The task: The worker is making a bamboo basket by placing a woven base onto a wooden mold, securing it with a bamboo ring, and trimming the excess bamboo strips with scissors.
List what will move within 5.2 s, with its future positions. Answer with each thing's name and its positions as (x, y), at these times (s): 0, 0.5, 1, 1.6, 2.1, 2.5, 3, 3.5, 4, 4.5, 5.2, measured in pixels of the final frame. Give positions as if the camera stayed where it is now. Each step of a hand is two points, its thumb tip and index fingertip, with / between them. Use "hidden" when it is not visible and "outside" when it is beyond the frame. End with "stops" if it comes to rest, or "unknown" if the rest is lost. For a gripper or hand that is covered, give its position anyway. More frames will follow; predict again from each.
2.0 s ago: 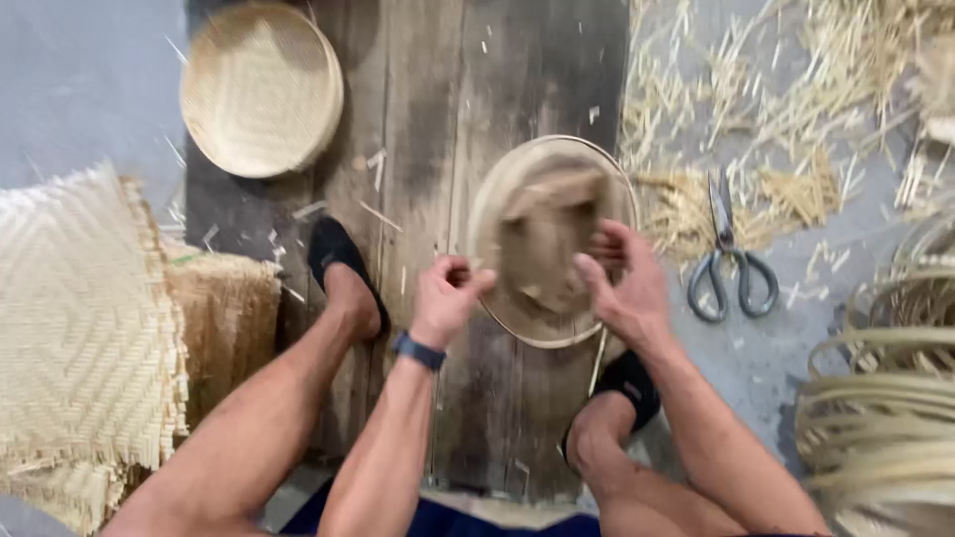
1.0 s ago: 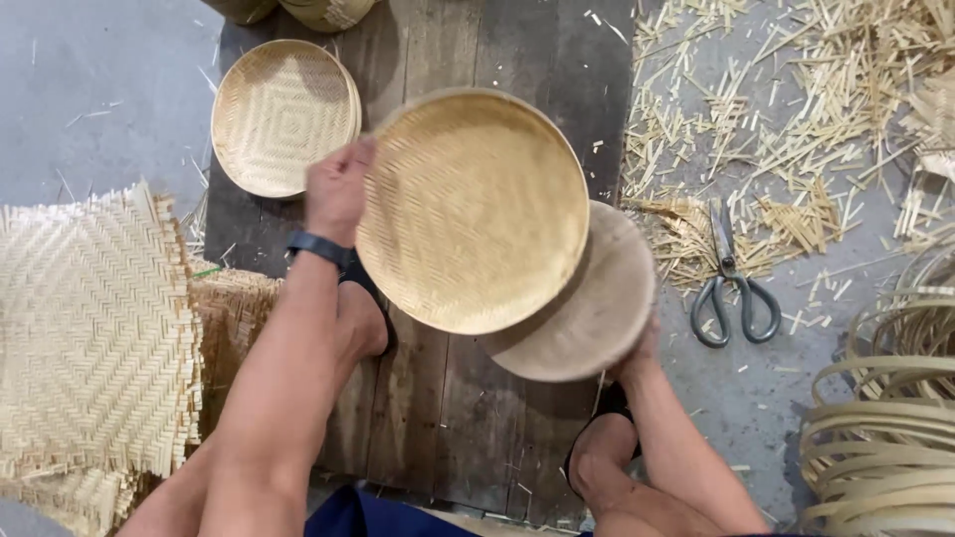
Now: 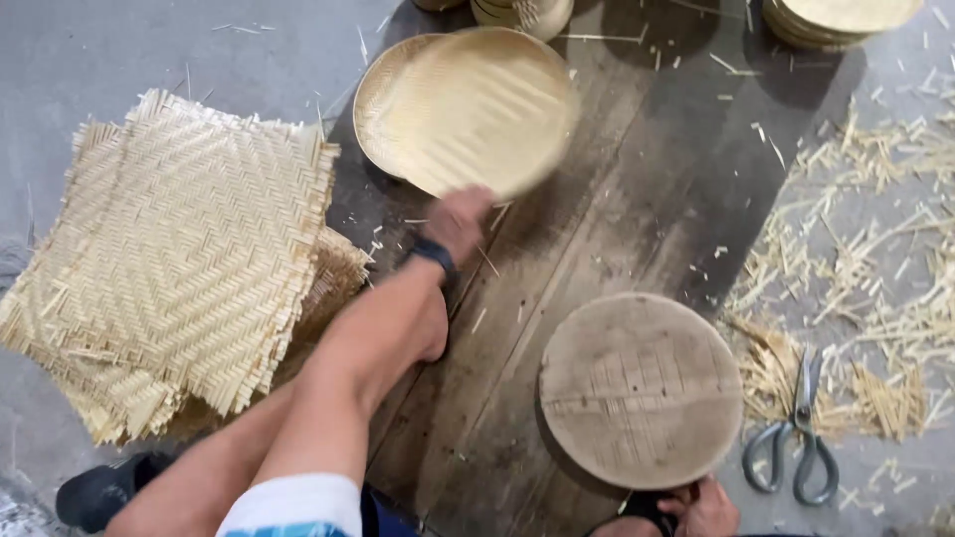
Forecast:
round wooden mold: (640, 389) (647, 391) (655, 392) (597, 339) (629, 354) (623, 348) (614, 340) (603, 330) hidden hidden hidden
round woven bamboo basket: (480, 113) (411, 77) (412, 98) (427, 125) stops
woven bamboo mat: (194, 251) (194, 251) (194, 251) (194, 251) (17, 157) (636, 350) (631, 353) (660, 368) (629, 341) stops
left hand: (475, 214)/(492, 202) (423, 165)/(437, 147) (408, 165)/(408, 128) (264, 296)/(243, 282) outside (561, 437)/(589, 412) (538, 314)/(522, 316) (613, 417)/(612, 412) (531, 315)/(522, 299) (580, 291)/(551, 237) (892, 531)/(926, 517)

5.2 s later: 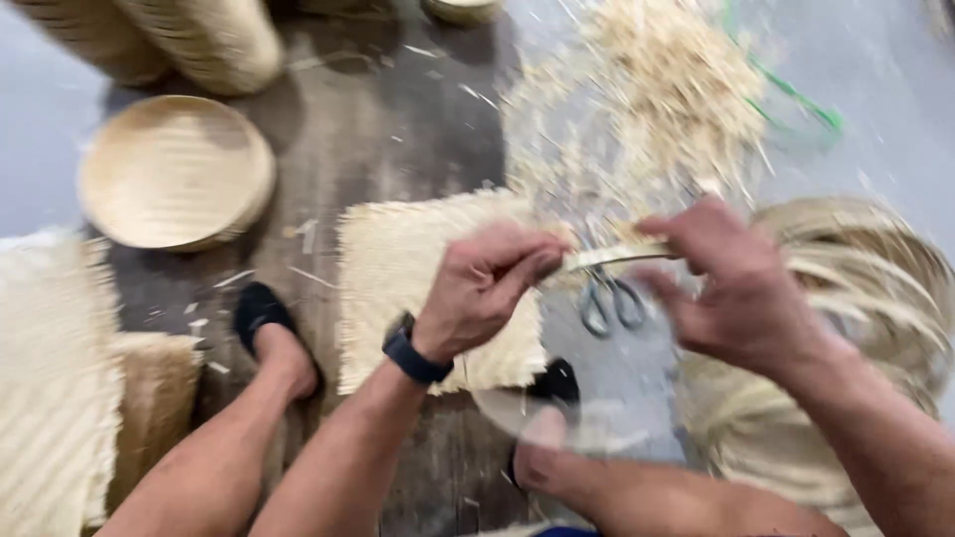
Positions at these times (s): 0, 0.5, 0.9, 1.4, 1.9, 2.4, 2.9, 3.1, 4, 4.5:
bamboo ring: (597, 343) (537, 365) (531, 338) (473, 234) (463, 217) (453, 277) (448, 268) (446, 259) (452, 294) (457, 294)
left hand: (553, 260)/(564, 244) (424, 214)/(439, 294) (413, 214)/(441, 286) (328, 216)/(365, 229) (324, 231)/(352, 248) (322, 200)/(322, 231) (323, 226)/(333, 255) (317, 223)/(337, 248) (369, 313)/(361, 302) (376, 307)/(371, 302)
right hand: (650, 266)/(648, 233) (460, 275)/(505, 269) (447, 266)/(484, 244) (599, 188)/(588, 162) (598, 192)/(583, 170) (560, 229)/(545, 213) (568, 225)/(554, 252) (571, 223)/(564, 254) (530, 283)/(539, 279) (532, 281)/(539, 278)

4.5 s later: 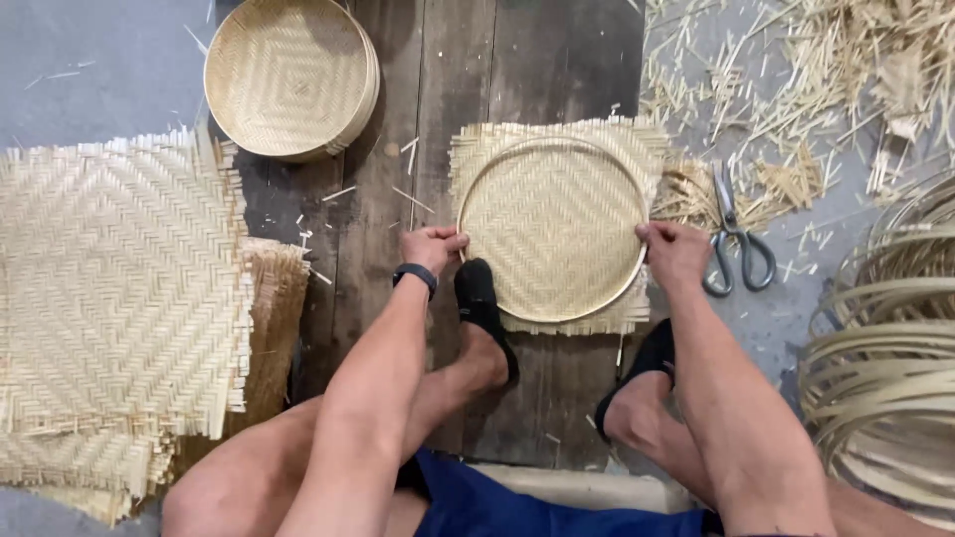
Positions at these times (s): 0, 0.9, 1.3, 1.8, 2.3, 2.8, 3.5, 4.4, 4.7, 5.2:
woven bamboo mat: (555, 227) (560, 213) (591, 206) (558, 215) (564, 222) (543, 256) (552, 225) (546, 240) (536, 251) (543, 255)
bamboo ring: (552, 228) (556, 231) (578, 225) (547, 228) (552, 235) (540, 263) (547, 231) (540, 251) (529, 257) (535, 261)
metal scissors: (731, 233) (731, 233) (731, 233) (731, 233) (731, 233) (731, 233) (731, 233) (707, 226) (685, 244) (674, 294)
left hand: (464, 233)/(459, 227) (540, 140)/(544, 124) (562, 123)/(563, 117) (554, 115)/(546, 123) (545, 130)/(534, 148) (474, 180)/(470, 186) (432, 206)/(453, 217) (415, 157)/(439, 172) (485, 203)/(475, 203) (488, 207)/(471, 197)
right hand: (641, 223)/(650, 220) (510, 321)/(508, 263) (518, 291)/(526, 254) (585, 124)/(581, 123) (620, 151)/(610, 169) (617, 184)/(623, 185) (648, 201)/(635, 215) (694, 258)/(723, 241) (677, 291)/(693, 280) (651, 299)/(675, 288)

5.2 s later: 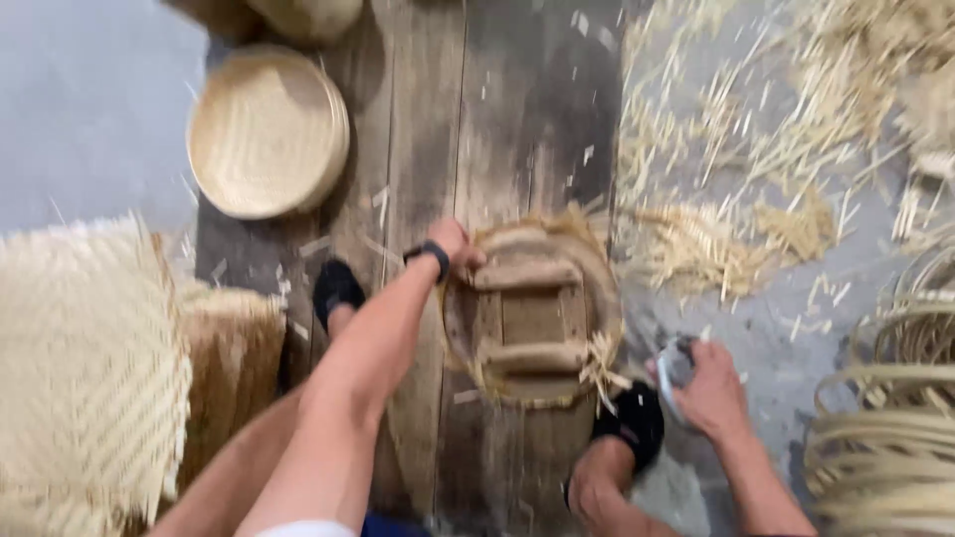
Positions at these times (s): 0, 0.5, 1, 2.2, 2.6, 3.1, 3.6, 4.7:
woven bamboo mat: (531, 313) (525, 304) (530, 308) (546, 300) (543, 301) (537, 300) (524, 301) (527, 312)
metal scissors: (671, 365) (639, 294) (636, 288) (658, 283) (666, 289) (654, 275) (625, 272) (659, 301)
left hand: (482, 259)/(465, 247) (513, 238)/(504, 225) (575, 300)/(477, 285) (608, 313)/(542, 242) (594, 338)/(563, 251) (564, 367)/(578, 276) (590, 308)/(524, 274) (547, 383)/(549, 303)
right hand: (649, 366)/(684, 351) (655, 329)/(672, 315) (665, 309)/(679, 307) (673, 304)/(692, 286) (680, 299)/(699, 296) (661, 298)/(692, 285) (657, 288)/(670, 272) (668, 297)/(688, 285)

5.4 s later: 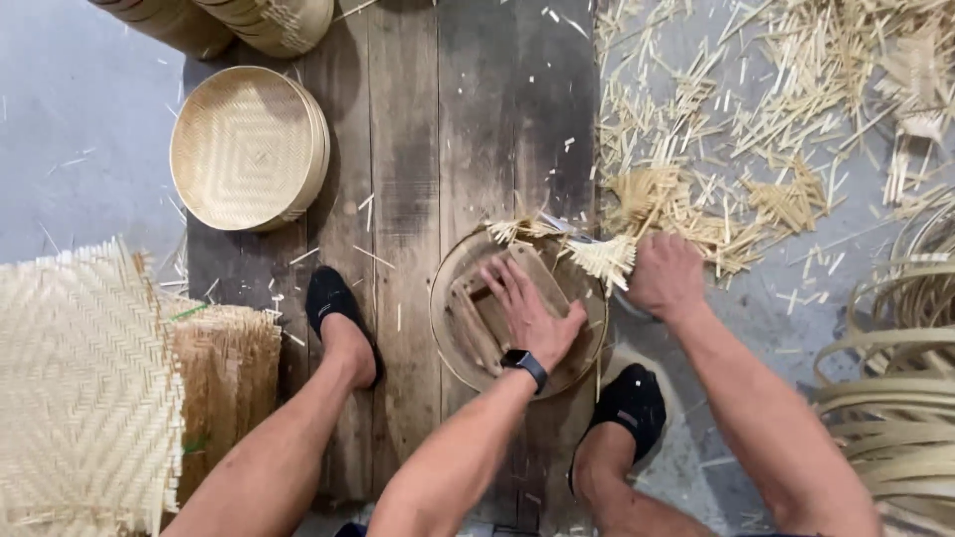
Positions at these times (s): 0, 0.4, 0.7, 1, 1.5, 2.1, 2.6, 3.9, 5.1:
round wooden mold: (518, 310) (517, 305) (516, 310) (512, 307) (516, 318) (521, 317) (515, 307) (536, 293) (608, 290)
woven bamboo mat: (518, 310) (518, 305) (517, 310) (513, 307) (517, 317) (522, 317) (514, 308) (539, 291) (489, 239)
bamboo ring: (518, 310) (518, 305) (517, 310) (513, 307) (517, 317) (522, 317) (511, 308) (539, 291) (489, 239)
metal scissors: (604, 257) (622, 276) (617, 270) (623, 272) (602, 272) (733, 253) stops
left hand: (575, 298)/(500, 255) (569, 331)/(523, 259) (561, 349)/(539, 266) (546, 364)/(550, 282) (520, 382)/(561, 312) (550, 248)/(550, 239) (563, 230)/(551, 225) (475, 343)/(465, 339) (407, 241)/(421, 243)
right hand: (644, 272)/(654, 254) (647, 274)/(657, 264) (653, 271)/(662, 259) (652, 281)/(666, 266) (628, 278)/(646, 257) (703, 292)/(744, 285) (595, 305)/(601, 307) (606, 341)/(609, 337) (672, 284)/(637, 251)

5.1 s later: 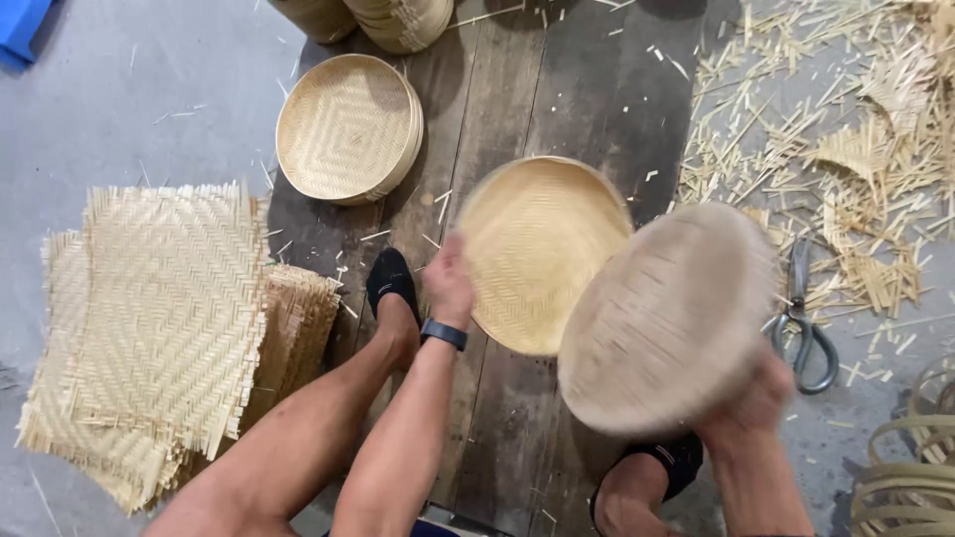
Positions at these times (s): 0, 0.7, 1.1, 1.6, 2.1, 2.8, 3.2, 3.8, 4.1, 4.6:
round wooden mold: (668, 319) (748, 362) (741, 339) (670, 306) (631, 311) hidden hidden (525, 283) hidden hidden
woven bamboo mat: (540, 254) (565, 231) (328, 117) (345, 127) (342, 134) stops
bamboo ring: (540, 254) (565, 231) (328, 117) (345, 127) (342, 134) stops
woven bamboo mat: (167, 316) (167, 316) (167, 316) (167, 316) (148, 336) (593, 306) (588, 315) (595, 294) (562, 283) (577, 276)
left hand: (469, 240)/(479, 245) (501, 304)/(522, 293) (367, 186)/(377, 176) (369, 178)/(368, 165) (265, 341)/(215, 314) (554, 411)/(577, 378) (500, 300)/(478, 287) (547, 360)/(548, 352) (510, 311)/(501, 302) (505, 276)/(478, 247)
right hand: (734, 325)/(698, 289) (799, 341)/(774, 285) (716, 310)/(700, 271) (659, 280)/(642, 247) (719, 349)/(701, 334) (710, 345)/(683, 332) (666, 350)/(671, 344) (587, 364)/(584, 328) (565, 348)/(572, 314) (757, 371)/(790, 341)

